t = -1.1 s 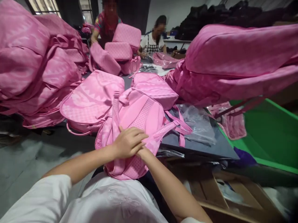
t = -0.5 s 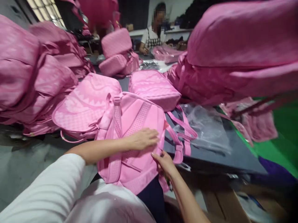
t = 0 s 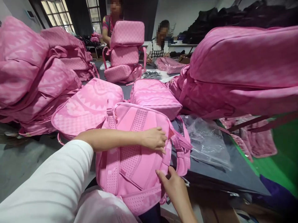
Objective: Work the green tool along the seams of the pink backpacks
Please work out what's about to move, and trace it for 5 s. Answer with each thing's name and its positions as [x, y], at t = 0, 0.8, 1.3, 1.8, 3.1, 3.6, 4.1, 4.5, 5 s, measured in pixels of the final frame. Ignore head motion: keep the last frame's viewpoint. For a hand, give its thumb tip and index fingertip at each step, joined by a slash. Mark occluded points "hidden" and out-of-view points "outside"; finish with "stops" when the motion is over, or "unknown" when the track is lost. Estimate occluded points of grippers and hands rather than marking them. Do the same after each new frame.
pink patterned backpack: [136, 155] [133, 146] [136, 141] [136, 137] [137, 147] [149, 133] [125, 154] [133, 168] [134, 160]
green pen-shaped tool with black ends: hidden [182, 152] [182, 160] [178, 157] [178, 157] [161, 157] [142, 157] [142, 162] [142, 152]
left hand: [165, 154]/[159, 146] [158, 152]/[158, 144] [159, 154]/[157, 147] [160, 153]/[156, 147] [159, 146]/[158, 144] [165, 138]/[168, 140] [127, 137]/[134, 131] [132, 139]/[140, 120] [133, 138]/[142, 125]
right hand: [158, 169]/[164, 174] [176, 141]/[181, 141] [170, 147]/[169, 154] [167, 146]/[167, 154] [166, 146]/[166, 153] unknown

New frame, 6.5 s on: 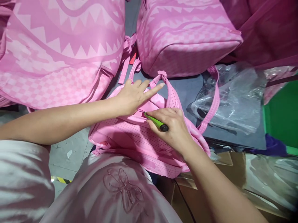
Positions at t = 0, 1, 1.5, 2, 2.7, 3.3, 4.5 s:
pink patterned backpack: [149, 131] [143, 129] [145, 130] [148, 138] [149, 140] [148, 133] [148, 131]
green pen-shaped tool with black ends: [156, 121] [148, 120] [146, 120] [140, 132] [138, 126] [133, 122] [126, 117]
left hand: [142, 107]/[163, 84] [138, 110]/[149, 79] [134, 106]/[152, 79] [125, 109]/[145, 81] [118, 106]/[134, 84] [116, 102]/[136, 82] [116, 104]/[132, 80]
right hand: [148, 120]/[145, 116] [139, 115]/[139, 114] [136, 116]/[136, 114] [131, 130]/[127, 127] [132, 126]/[129, 121] [127, 122]/[124, 117] [122, 118]/[118, 111]

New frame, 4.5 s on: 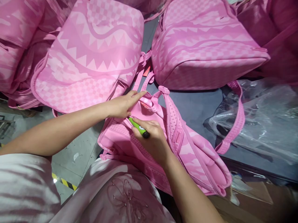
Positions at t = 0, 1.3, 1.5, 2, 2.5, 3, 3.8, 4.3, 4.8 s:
pink patterned backpack: [161, 144] [146, 142] [147, 143] [145, 142] [151, 146] [155, 151] [152, 152] [158, 155] hidden
green pen-shaped tool with black ends: [138, 127] [250, 154] [242, 134] [246, 144] [254, 162] [146, 127] [159, 119] [210, 189] hidden
left hand: [129, 113]/[147, 92] [133, 113]/[146, 92] [132, 113]/[145, 93] [133, 113]/[145, 93] [133, 119]/[146, 91] [133, 117]/[142, 89] [123, 127]/[119, 105] [132, 146]/[137, 129] unknown
right hand: [135, 128]/[132, 120] [258, 158]/[249, 148] [236, 133]/[235, 131] [247, 145]/[238, 142] [226, 152]/[217, 149] [152, 129]/[145, 126] [129, 123]/[129, 122] [191, 186]/[187, 177] unknown

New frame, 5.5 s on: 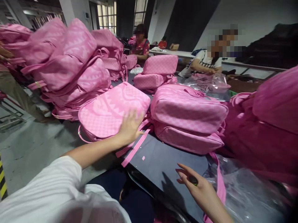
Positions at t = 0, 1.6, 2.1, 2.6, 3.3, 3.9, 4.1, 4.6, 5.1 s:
pink patterned backpack: [114, 111] [128, 184] [142, 168] [142, 163] [146, 156] [145, 155] [144, 156] [147, 152] [146, 151]
green pen-shaped tool with black ends: [191, 179] [125, 162] [187, 203] [180, 190] [219, 213] [195, 198] [185, 192] [181, 188] [179, 185]
left hand: [145, 133]/[143, 114] [99, 159]/[105, 160] [106, 168]/[107, 162] [171, 190]/[169, 176] [162, 171]/[163, 163] [164, 165]/[160, 167] stops
right hand: [179, 170]/[176, 163] [121, 165]/[127, 150] [179, 194]/[190, 194] [173, 183]/[181, 180] [222, 192]/[203, 180] [183, 183]/[184, 186] [174, 177]/[173, 178] [169, 175]/[168, 176] [169, 173]/[168, 176]

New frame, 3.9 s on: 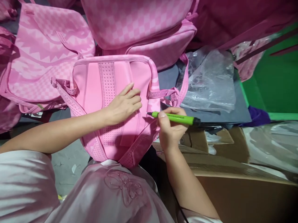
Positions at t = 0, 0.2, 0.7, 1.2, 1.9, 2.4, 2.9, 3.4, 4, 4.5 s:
pink patterned backpack: [115, 110] [115, 111] [116, 106] [115, 105] [117, 106] [114, 127] [123, 155] [126, 135] [124, 130] [122, 127]
green pen-shaped tool with black ends: [174, 118] [165, 118] [160, 116] [158, 115] [159, 114] [161, 133] [128, 141] [131, 125] [126, 118] [126, 117]
left hand: [138, 107]/[137, 109] [138, 108]/[137, 111] [138, 107]/[137, 112] [139, 106]/[136, 111] [138, 106]/[137, 109] [131, 109]/[128, 106] [103, 122]/[107, 109] [114, 113]/[122, 84] [114, 105]/[121, 85] [119, 105]/[124, 87]
right hand: [160, 112]/[162, 113] [151, 112]/[150, 113] [146, 112]/[146, 113] [145, 111]/[146, 114] [145, 111]/[146, 113] [147, 125]/[152, 112] [117, 133]/[106, 133] [121, 124]/[122, 114] [120, 119]/[117, 116] [119, 119]/[115, 116]

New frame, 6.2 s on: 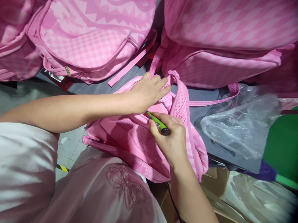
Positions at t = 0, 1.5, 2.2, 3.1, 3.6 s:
pink patterned backpack: [147, 129] [153, 139] [155, 140] [153, 134] [150, 134]
green pen-shaped tool with black ends: [158, 123] [145, 131] [143, 128] [141, 123] [136, 122]
left hand: [154, 99]/[170, 88] [124, 108]/[152, 71] [124, 107]/[149, 78] [121, 103]/[149, 78] [122, 101]/[150, 79]
right hand: [151, 121]/[150, 115] [139, 131]/[134, 122] [136, 128]/[132, 119] [133, 120]/[130, 113] [131, 120]/[128, 112]

